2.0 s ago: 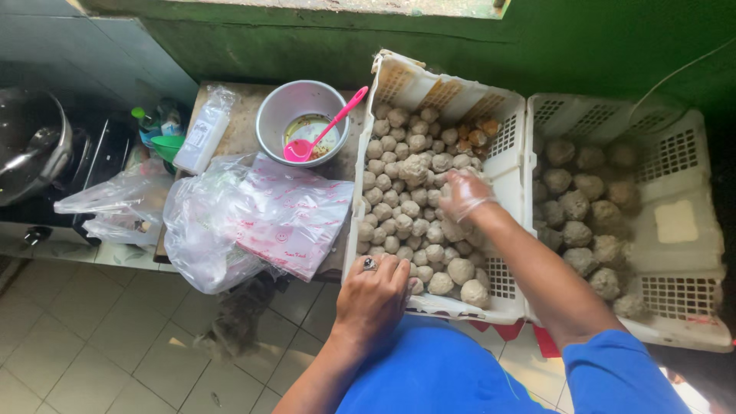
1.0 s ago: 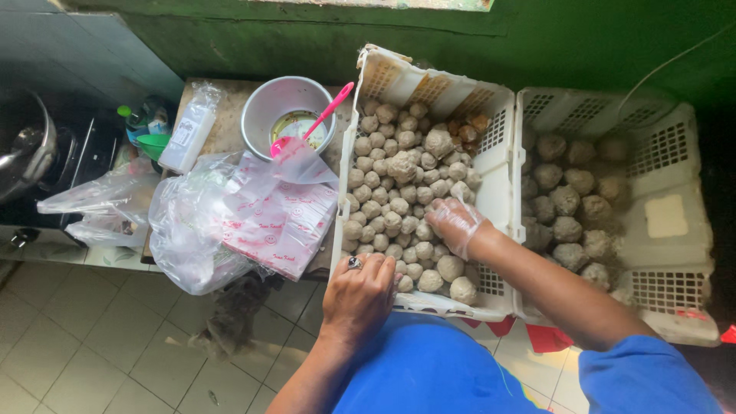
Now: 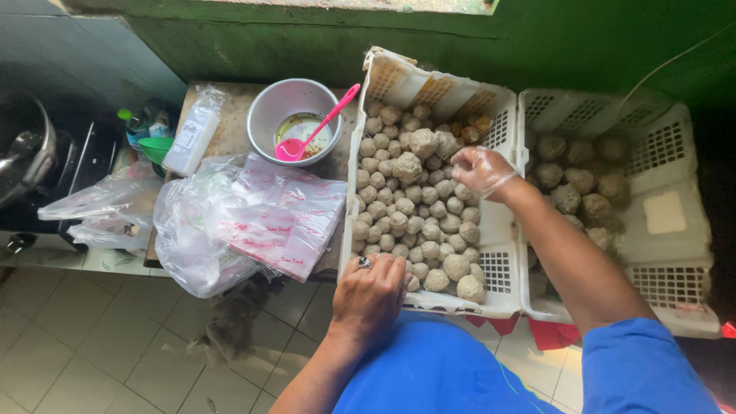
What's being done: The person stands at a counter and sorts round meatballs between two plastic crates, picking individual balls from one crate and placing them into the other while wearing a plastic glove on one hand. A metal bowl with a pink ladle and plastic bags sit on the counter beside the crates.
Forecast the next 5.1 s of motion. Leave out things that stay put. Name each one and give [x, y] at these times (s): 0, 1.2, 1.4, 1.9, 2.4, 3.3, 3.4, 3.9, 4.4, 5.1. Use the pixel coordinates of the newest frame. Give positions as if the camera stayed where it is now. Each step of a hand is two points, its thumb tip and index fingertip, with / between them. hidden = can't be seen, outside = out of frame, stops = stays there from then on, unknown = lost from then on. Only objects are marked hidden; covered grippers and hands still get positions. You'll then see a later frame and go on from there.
large rough meatball: [406, 167] [426, 169] [449, 170] [446, 177] [446, 177] [446, 177] [446, 177] [446, 177] [444, 183] [470, 231]
left hand: [409, 276]/[398, 267] [417, 270]/[405, 263] [420, 265]/[408, 256] [426, 262]/[414, 251] [430, 264]/[418, 254] [450, 261]/[438, 250] [454, 263]/[441, 250] [448, 267]/[437, 254] [459, 260]/[455, 234] [456, 230]/[444, 206]
right hand: [453, 173]/[454, 159] [418, 175]/[426, 153] [446, 168]/[453, 143] [457, 273]/[453, 249] [437, 244]/[430, 234] [451, 267]/[438, 250] [450, 264]/[440, 256] [474, 215]/[468, 198] [441, 192]/[446, 165] [550, 258]/[549, 242]

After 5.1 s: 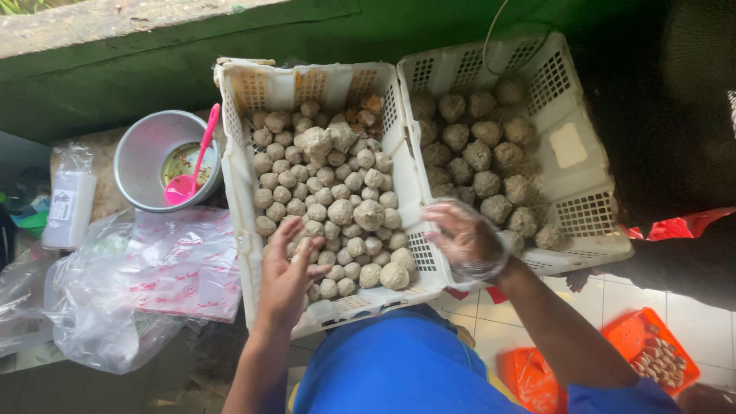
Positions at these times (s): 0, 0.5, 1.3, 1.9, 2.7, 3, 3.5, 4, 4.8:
left hand: [308, 241]/[298, 216] [317, 248]/[312, 230] [316, 240]/[314, 232] [315, 245]/[311, 232] [277, 291]/[271, 273] [266, 308]/[265, 292] [235, 325]/[247, 298] [245, 320]/[254, 299] [267, 307]/[270, 290]
right hand: [428, 235]/[425, 219] [457, 219]/[454, 182] [447, 209]/[437, 191] [518, 191]/[516, 158] [372, 239]/[364, 208] [346, 228]/[344, 196] [290, 177]/[276, 144] [283, 229]/[252, 208] [312, 157]/[303, 139]

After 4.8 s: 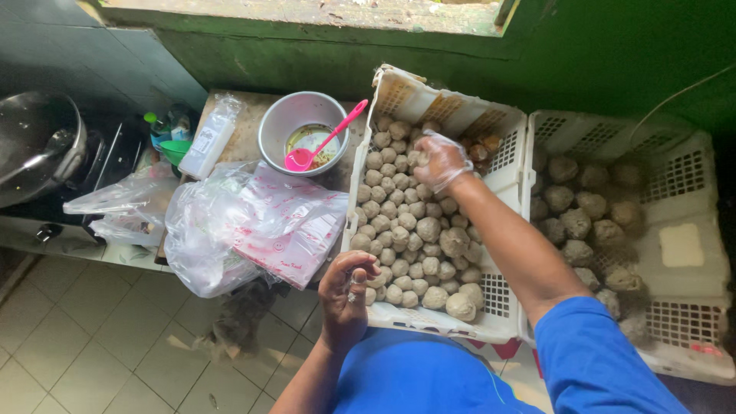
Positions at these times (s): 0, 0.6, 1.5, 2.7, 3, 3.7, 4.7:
large rough meatball: [423, 159] [474, 218] [478, 226] stops
left hand: [365, 270]/[370, 258] [369, 275]/[372, 262] [372, 275]/[375, 260] [370, 279]/[375, 268] [366, 280]/[362, 254] [376, 290]/[379, 273] [387, 281]/[388, 270]
right hand: [418, 164]/[418, 146] [474, 226]/[469, 218] [429, 154]/[438, 126] [400, 154]/[417, 143] [382, 191]/[397, 172] [388, 211]/[383, 187] [382, 224]/[370, 205]

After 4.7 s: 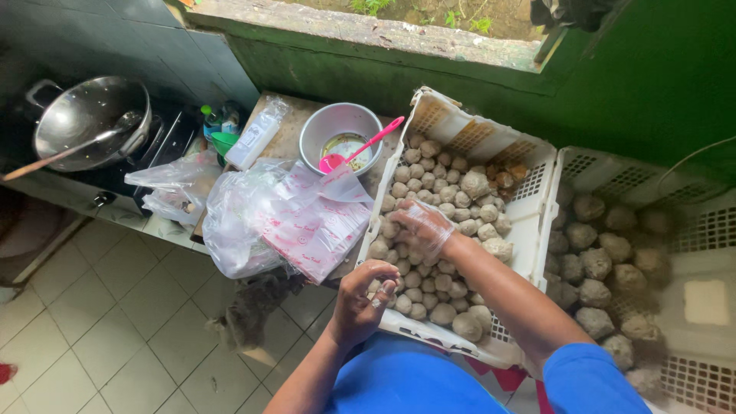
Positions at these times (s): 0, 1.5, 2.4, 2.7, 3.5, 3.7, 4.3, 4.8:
left hand: [393, 282]/[396, 273] [380, 284]/[383, 278] [378, 284]/[382, 277] [379, 286]/[383, 279] stops
right hand: [399, 235]/[389, 215] [456, 280]/[462, 254] [442, 228]/[456, 206] [422, 227]/[440, 200] [403, 223]/[404, 209] [396, 188]/[403, 175] [432, 188]/[429, 173] [462, 235]/[464, 215]

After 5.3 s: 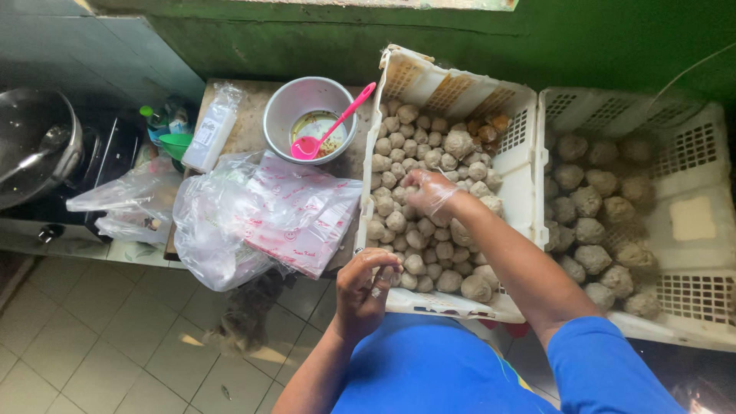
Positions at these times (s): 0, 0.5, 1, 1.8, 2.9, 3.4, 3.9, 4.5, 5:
large rough meatball: [490, 207] [490, 207] [490, 207] [490, 207] [490, 207] [490, 207] [490, 207] [484, 203] [478, 182]
right hand: [406, 195]/[407, 186] [402, 183]/[396, 174] [446, 186]/[440, 179] [379, 225]/[374, 204] [427, 175]/[429, 154] [404, 211]/[405, 189] [482, 168]/[483, 152] [486, 217]/[475, 214] [484, 201]/[478, 189]

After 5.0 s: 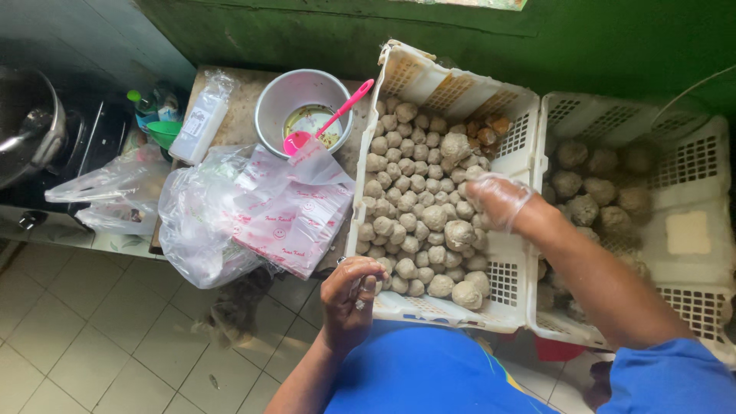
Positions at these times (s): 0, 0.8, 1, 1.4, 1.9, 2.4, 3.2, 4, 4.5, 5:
large rough meatball: [459, 235] [459, 235] [459, 234] [457, 233] [436, 181] [432, 163] stops
large rough meatball: [473, 191] [456, 149] stops
left hand: [374, 276]/[379, 269] [372, 274]/[380, 267] [373, 276]/[380, 268] [374, 278]/[380, 271] [373, 277]/[381, 272] [373, 277]/[380, 271] [382, 282]/[389, 276] [424, 283]/[419, 265] [412, 275]/[411, 261] [404, 300]/[405, 282]
right hand: [478, 210]/[472, 197] [439, 189]/[446, 169] [465, 255]/[442, 233] [460, 246]/[443, 229] [430, 170]/[436, 160] [453, 179]/[458, 161] [502, 278]/[512, 264] [507, 287]/[520, 267] [507, 286]/[515, 267] [434, 244]/[444, 217]

